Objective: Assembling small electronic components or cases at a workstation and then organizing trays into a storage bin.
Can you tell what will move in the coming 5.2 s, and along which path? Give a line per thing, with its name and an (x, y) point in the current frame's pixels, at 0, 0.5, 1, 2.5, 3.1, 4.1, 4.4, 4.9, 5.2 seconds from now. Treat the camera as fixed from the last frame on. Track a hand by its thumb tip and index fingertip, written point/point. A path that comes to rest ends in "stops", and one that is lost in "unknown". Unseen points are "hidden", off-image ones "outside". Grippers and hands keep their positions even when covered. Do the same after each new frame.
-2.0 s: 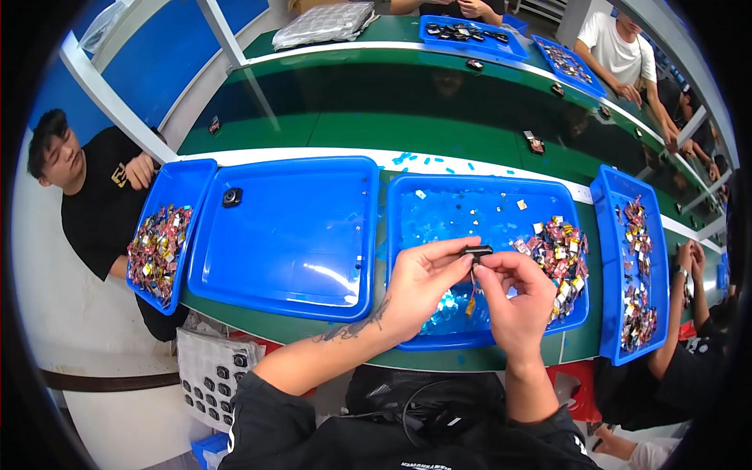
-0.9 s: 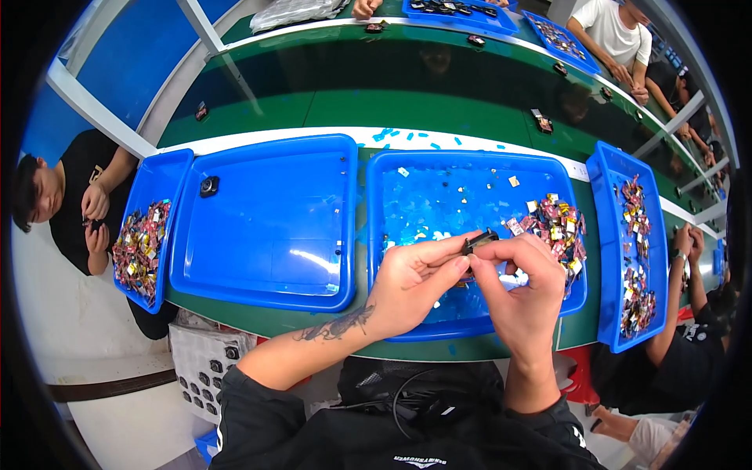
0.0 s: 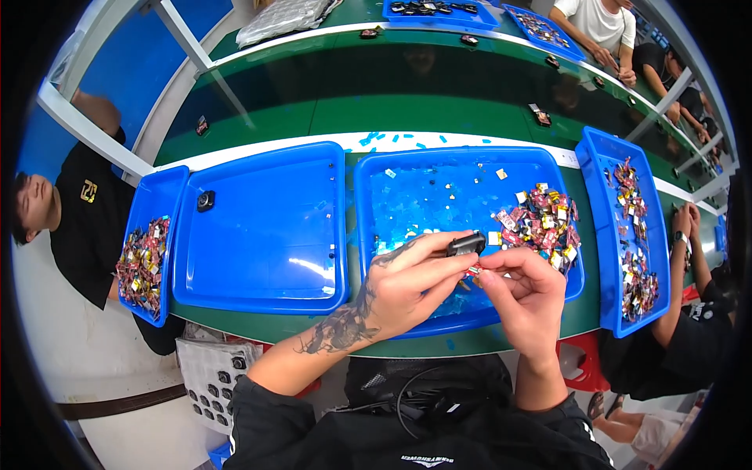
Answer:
black smartwatch case: (466, 244) (463, 251) (459, 243) (460, 251) (456, 238) (449, 242) (389, 239) (454, 117) (486, 117)
red circuit board with battery: (472, 274) (475, 279) (459, 259) (459, 266) (457, 255) (435, 244) (375, 239) (446, 114) (482, 112)
black smartwatch case: (206, 201) (206, 201) (206, 201) (206, 201) (206, 201) (206, 201) (206, 201) (214, 194) (220, 190)
left hand: (455, 274)/(473, 255) (455, 279)/(461, 262) (459, 271)/(466, 251) (458, 272)/(464, 263) (458, 269)/(464, 238) (451, 255)/(452, 220) (429, 246)/(421, 198) (215, 207)/(211, 187) (212, 178)/(225, 175)
right hand: (480, 279)/(485, 262) (490, 268)/(491, 264) (479, 268)/(498, 246) (488, 262)/(492, 252) (475, 260)/(482, 255) (462, 257)/(479, 222) (446, 246)/(461, 202) (457, 124)/(469, 110) (511, 112)/(514, 111)

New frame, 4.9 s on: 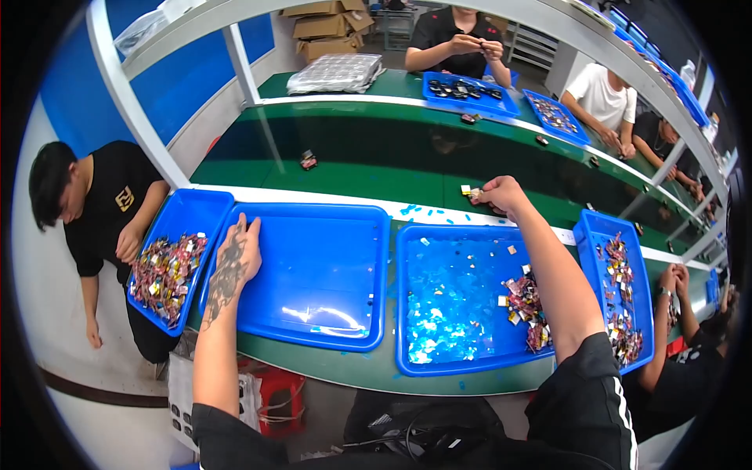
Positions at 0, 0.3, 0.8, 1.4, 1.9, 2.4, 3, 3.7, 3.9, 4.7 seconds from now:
black smartwatch case: (479, 197) (511, 203) stops
red circuit board with battery: (474, 194) (509, 199) stops
black smartwatch case: (256, 226) (264, 223) (451, 246) (432, 265) (474, 286) (466, 284) (467, 287) (465, 285) (457, 274) (483, 281)
red circuit board with battery: hidden hidden hidden (565, 281) (497, 312) (491, 309) (489, 311) (484, 311) (477, 305) (480, 304)
left hand: (250, 237)/(250, 218) (258, 211)/(269, 211) (452, 236)/(456, 223) (454, 264)/(461, 258) (487, 321)/(492, 307) (482, 317)/(482, 306) (479, 319)/(479, 309) (478, 315)/(479, 306) (476, 306)/(476, 297) (475, 293)/(483, 269)
right hand: (475, 201)/(487, 189) (524, 195)/(526, 194) (539, 282)/(543, 275) (563, 280)/(564, 275) (503, 312)/(506, 306) (497, 300)/(494, 302) (500, 303)/(495, 312) (498, 294)/(499, 287) (491, 305)/(493, 284) (490, 288)/(496, 284)

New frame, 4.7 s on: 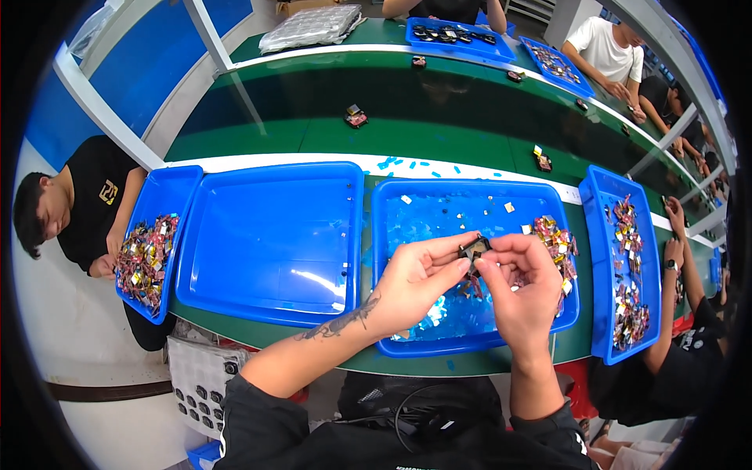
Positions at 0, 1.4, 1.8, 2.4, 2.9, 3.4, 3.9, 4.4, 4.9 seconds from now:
black smartwatch case: (475, 250) (476, 246) (472, 256) (476, 288) (479, 277) (482, 263) (492, 171) (513, 140) hidden
red circuit board with battery: (472, 277) (474, 280) (483, 288) (491, 301) (482, 287) (476, 282) (484, 175) (507, 136) hidden
left hand: (466, 264)/(476, 234) (459, 254)/(476, 228) (468, 281)/(487, 264) (461, 296)/(478, 289) (478, 294)/(488, 280) (479, 293)/(492, 265) (453, 266)/(449, 213) unknown
right hand: (484, 259)/(491, 253) (485, 290)/(498, 269) (495, 293)/(503, 276) (506, 294)/(510, 290) (496, 296)/(510, 270) (491, 283)/(513, 257) (502, 180)/(511, 153) (510, 145)/(526, 133) (601, 203)/(580, 170)

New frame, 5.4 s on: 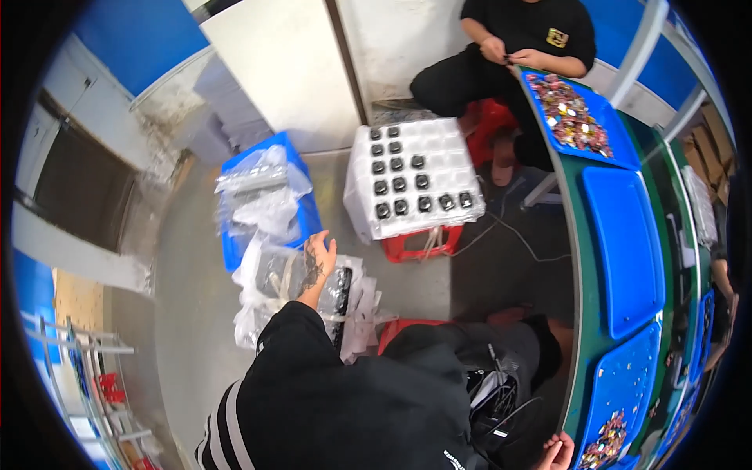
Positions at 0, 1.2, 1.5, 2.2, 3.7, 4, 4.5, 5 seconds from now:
left hand: (334, 243)/(326, 233) (363, 247)/(363, 243) (374, 250)/(375, 249) (349, 212)/(344, 210) (369, 195)/(361, 190) (373, 195)/(369, 189) (368, 202)/(362, 190) (367, 204)/(361, 191)
right hand: (559, 442)/(561, 435) outside/(549, 462) (537, 370)/(542, 355) (463, 195)/(469, 197) (476, 181)/(483, 173) (471, 184)/(474, 177) (471, 186)/(475, 175) (465, 196)/(474, 189)

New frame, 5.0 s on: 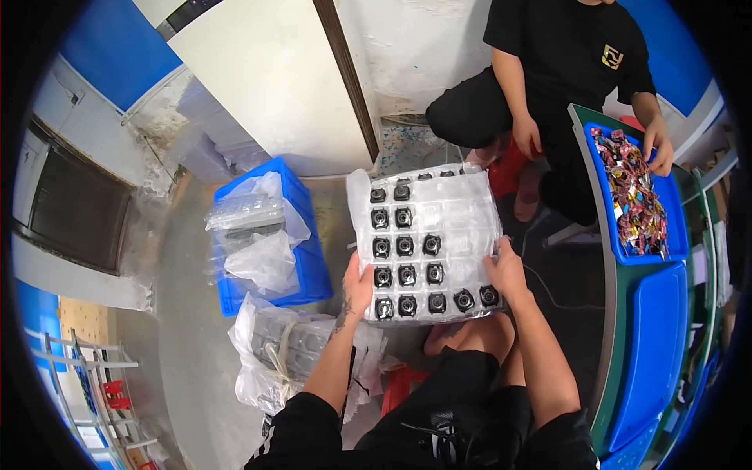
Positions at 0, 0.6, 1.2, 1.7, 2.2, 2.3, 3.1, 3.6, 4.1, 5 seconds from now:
clear plastic compartment tray: (430, 247) (429, 258) (434, 267) (437, 283) (442, 306) (458, 313) (612, 408) (642, 386) (651, 377) (623, 367)
translucent white liner sheet: (427, 243) (425, 254) (429, 263) (432, 279) (437, 301) (452, 306) (626, 397) (651, 378) (657, 371) (640, 352)
batch of black smartwatch cases: (407, 261) (404, 271) (408, 277) (411, 292) (412, 317) (423, 323) (625, 388) (662, 364) (672, 348) (637, 333)
left hand: (371, 266)/(364, 248) (366, 275)/(362, 255) (372, 273)/(365, 255) (376, 285)/(370, 265) (370, 304)/(363, 279) (372, 306)/(364, 278) (659, 265)/(657, 254) (704, 175)/(704, 205) (716, 139)/(710, 162) (681, 227)/(677, 253)
right hand: (488, 258)/(499, 248) (488, 258)/(495, 244) (500, 261)/(507, 234) (501, 277)/(506, 250) (518, 300)/(526, 264) (532, 312)/(546, 275) (618, 459)/(627, 435) (643, 450)/(642, 427) (630, 458)/(631, 433) outside

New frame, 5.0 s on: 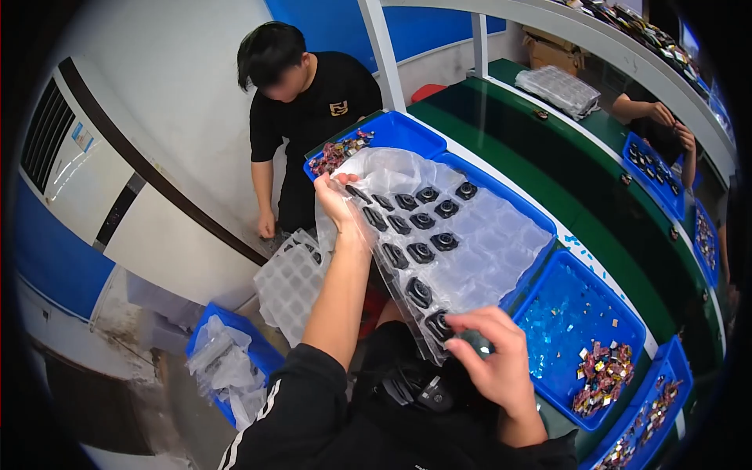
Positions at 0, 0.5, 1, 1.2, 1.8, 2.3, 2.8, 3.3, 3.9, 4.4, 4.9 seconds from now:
clear plastic compartment tray: (437, 258) (435, 256) (433, 256) (433, 256) (436, 256) (449, 273) (454, 279) (462, 283) (470, 268) (451, 297) (323, 340)
translucent white liner sheet: (449, 237) (440, 237) (437, 239) (437, 238) (441, 236) (438, 224) (426, 221) (434, 195) (459, 176) (449, 117) (310, 144)
batch of black smartwatch cases: (411, 233) (416, 241) (418, 241) (418, 240) (420, 238) (415, 232) (412, 214) (361, 219) hidden hidden hidden
left hand: (324, 172)/(343, 181) (330, 192)/(347, 194) (330, 190)/(348, 192) (330, 191)/(348, 193) (336, 189)/(349, 193) (332, 186)/(351, 197) (333, 193)/(350, 207) (328, 185)/(346, 209) (305, 149)/(328, 180) (272, 154)/(305, 179) (209, 200)/(234, 211)
right hand: (446, 347)/(450, 326) (449, 335)/(446, 320) (451, 348)/(446, 341) (446, 351)/(444, 343) (444, 346)/(450, 336) (476, 292)/(477, 292) (554, 205)/(549, 207) (567, 84)/(556, 86) (586, 23)/(579, 24) (591, 11)/(581, 10) (371, 190)/(371, 154)

